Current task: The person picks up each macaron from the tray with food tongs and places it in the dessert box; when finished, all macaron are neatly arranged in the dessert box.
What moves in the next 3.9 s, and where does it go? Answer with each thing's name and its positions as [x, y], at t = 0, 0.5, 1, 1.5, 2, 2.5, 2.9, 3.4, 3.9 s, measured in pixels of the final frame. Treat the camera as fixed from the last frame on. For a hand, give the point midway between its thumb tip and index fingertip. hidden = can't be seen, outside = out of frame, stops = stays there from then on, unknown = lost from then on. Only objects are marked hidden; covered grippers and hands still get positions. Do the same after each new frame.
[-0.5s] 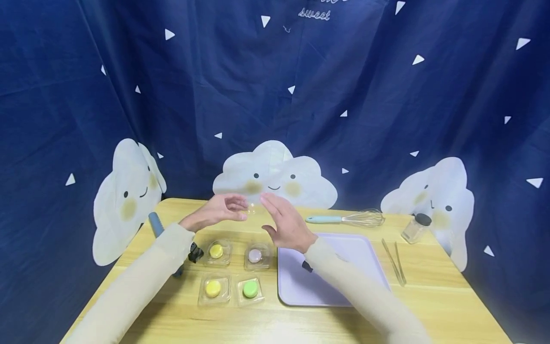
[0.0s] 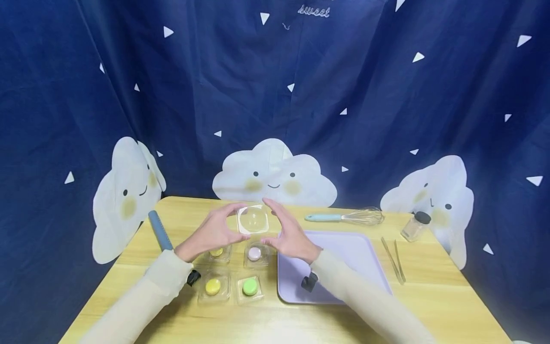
clear plastic dessert box lid: [253, 220] [254, 251] [250, 282] [251, 283] [254, 284] stops
left hand: [247, 223] [248, 252] [241, 287] [242, 289] [245, 289] [247, 288] stops
right hand: [260, 222] [256, 251] [251, 281] [253, 284] [254, 288] [256, 286] stops

